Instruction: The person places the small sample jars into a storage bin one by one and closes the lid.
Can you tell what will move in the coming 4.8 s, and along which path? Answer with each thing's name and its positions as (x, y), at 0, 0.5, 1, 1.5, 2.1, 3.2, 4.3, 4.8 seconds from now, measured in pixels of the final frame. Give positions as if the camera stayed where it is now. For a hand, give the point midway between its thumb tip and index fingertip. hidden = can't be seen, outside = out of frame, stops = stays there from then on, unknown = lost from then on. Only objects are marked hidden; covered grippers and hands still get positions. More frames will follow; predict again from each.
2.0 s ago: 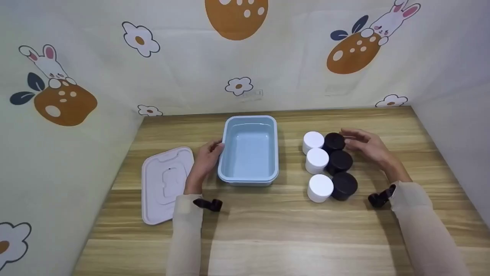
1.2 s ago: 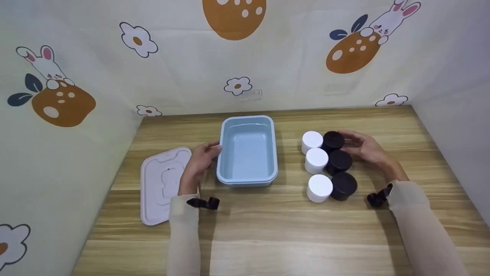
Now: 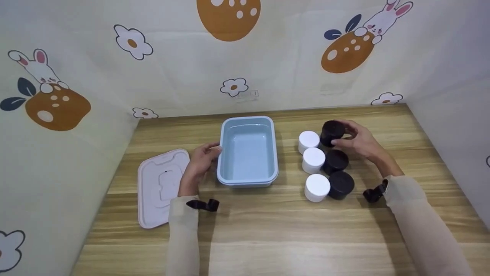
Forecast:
small black jar: (332, 133) (329, 125) (321, 119) (302, 114) (273, 119) (245, 124) (240, 138) (241, 138)
right hand: (330, 133) (327, 125) (318, 119) (299, 113) (270, 121) (242, 125) (238, 137) (249, 133)

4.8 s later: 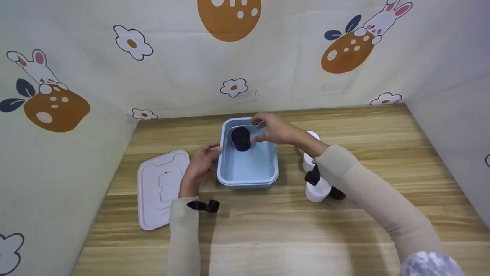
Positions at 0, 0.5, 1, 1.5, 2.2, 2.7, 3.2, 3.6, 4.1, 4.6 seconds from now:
small black jar: (335, 162) (335, 162) (335, 162) (335, 162) (335, 162) (338, 161) (340, 158) (343, 147) (331, 134) (303, 127)
right hand: (249, 133) (275, 138) (308, 149) (339, 151) (344, 162) (337, 163) (339, 159) (341, 149) (329, 134) (302, 128)

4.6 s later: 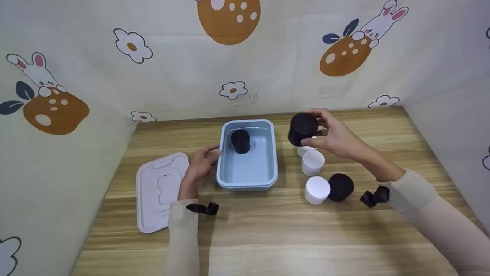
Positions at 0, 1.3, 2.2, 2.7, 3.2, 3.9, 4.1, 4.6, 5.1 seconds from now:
small black jar: (302, 129) (253, 146) (237, 160) stops
small black jar: (341, 187) (341, 187) (341, 187) (341, 187) (341, 187) (341, 187) (341, 187) (341, 187) (344, 172)
right hand: (301, 131) (250, 147) (237, 161) (251, 154) (289, 160) (341, 173) (340, 179) (335, 187) (339, 174)

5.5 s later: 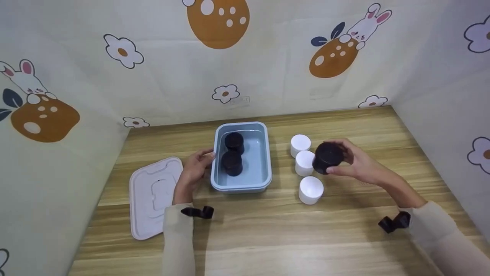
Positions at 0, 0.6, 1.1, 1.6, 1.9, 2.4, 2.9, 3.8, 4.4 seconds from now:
small black jar: (328, 157) (292, 146) (259, 153) (240, 164) (237, 170) (231, 175) stops
right hand: (324, 159) (288, 149) (254, 155) (237, 167) (234, 173) (231, 177) (247, 171) (313, 180) (307, 190)

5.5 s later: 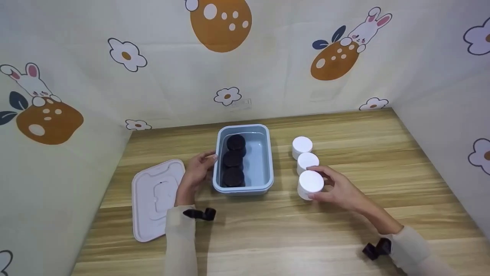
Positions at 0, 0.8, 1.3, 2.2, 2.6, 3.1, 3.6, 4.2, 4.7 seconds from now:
small white jar: (310, 185) (288, 161) (267, 144) (255, 135) (253, 138) (252, 141) (255, 144) stops
right hand: (304, 185) (282, 160) (262, 142) (249, 136) (248, 138) (248, 144) (250, 143) (269, 140) (291, 148)

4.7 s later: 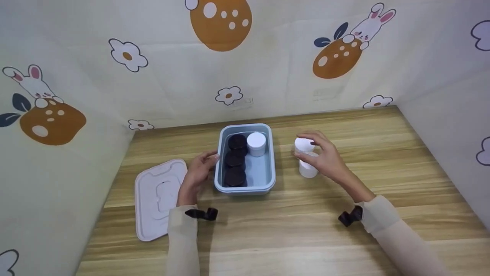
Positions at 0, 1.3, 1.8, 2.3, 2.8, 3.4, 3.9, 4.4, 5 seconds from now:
small white jar: (308, 166) (309, 164) (308, 165) (303, 165) (300, 163) (284, 156) (267, 154) (258, 153) (253, 153)
right hand: (293, 147) (306, 165) (305, 167) (300, 165) (296, 164) (279, 157) (263, 156) (253, 153) (248, 155)

